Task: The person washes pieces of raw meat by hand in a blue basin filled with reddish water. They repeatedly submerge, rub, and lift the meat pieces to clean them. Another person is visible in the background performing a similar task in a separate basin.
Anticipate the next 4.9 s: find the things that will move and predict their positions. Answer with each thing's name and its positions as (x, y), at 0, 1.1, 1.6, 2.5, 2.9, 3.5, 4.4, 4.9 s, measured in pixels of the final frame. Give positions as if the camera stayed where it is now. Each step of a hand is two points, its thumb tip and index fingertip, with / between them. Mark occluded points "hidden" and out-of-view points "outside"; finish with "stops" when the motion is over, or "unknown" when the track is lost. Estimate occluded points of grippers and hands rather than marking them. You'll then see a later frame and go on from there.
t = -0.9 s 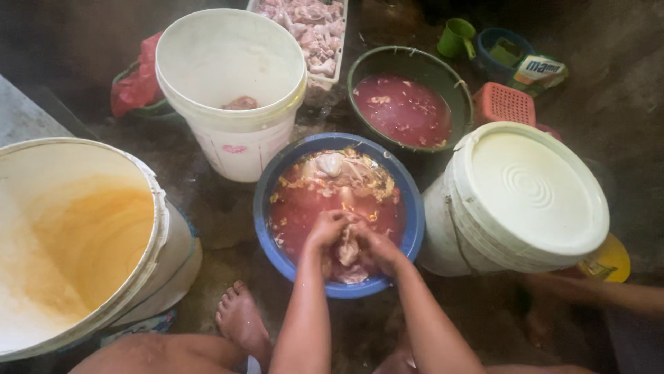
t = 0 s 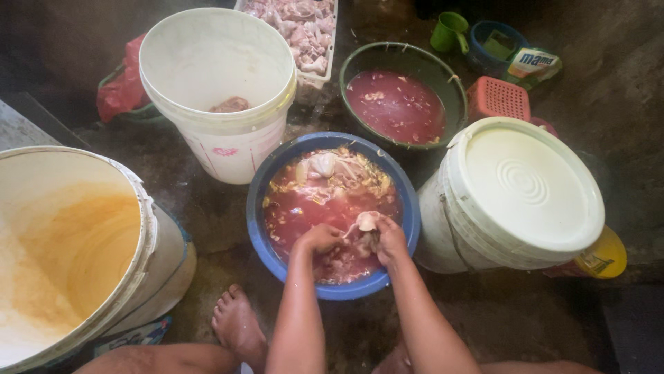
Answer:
pale raw chicken piece: (364, 231) (355, 207) (360, 229) (363, 220) (361, 222) (352, 229) (356, 235) (358, 239)
left hand: (346, 243)/(345, 244) (351, 204)/(356, 201) (335, 214)/(333, 218) (340, 209)/(348, 218) (345, 213)/(345, 228) (346, 213)/(351, 224) (343, 216)/(335, 220) (363, 225)/(364, 221)
right hand: (376, 218)/(370, 212) (376, 211)/(366, 209) (365, 218)/(362, 217) (377, 212)/(374, 207) (366, 222)/(365, 223) (355, 227)/(355, 225) (364, 271)/(358, 258) (370, 226)/(359, 224)

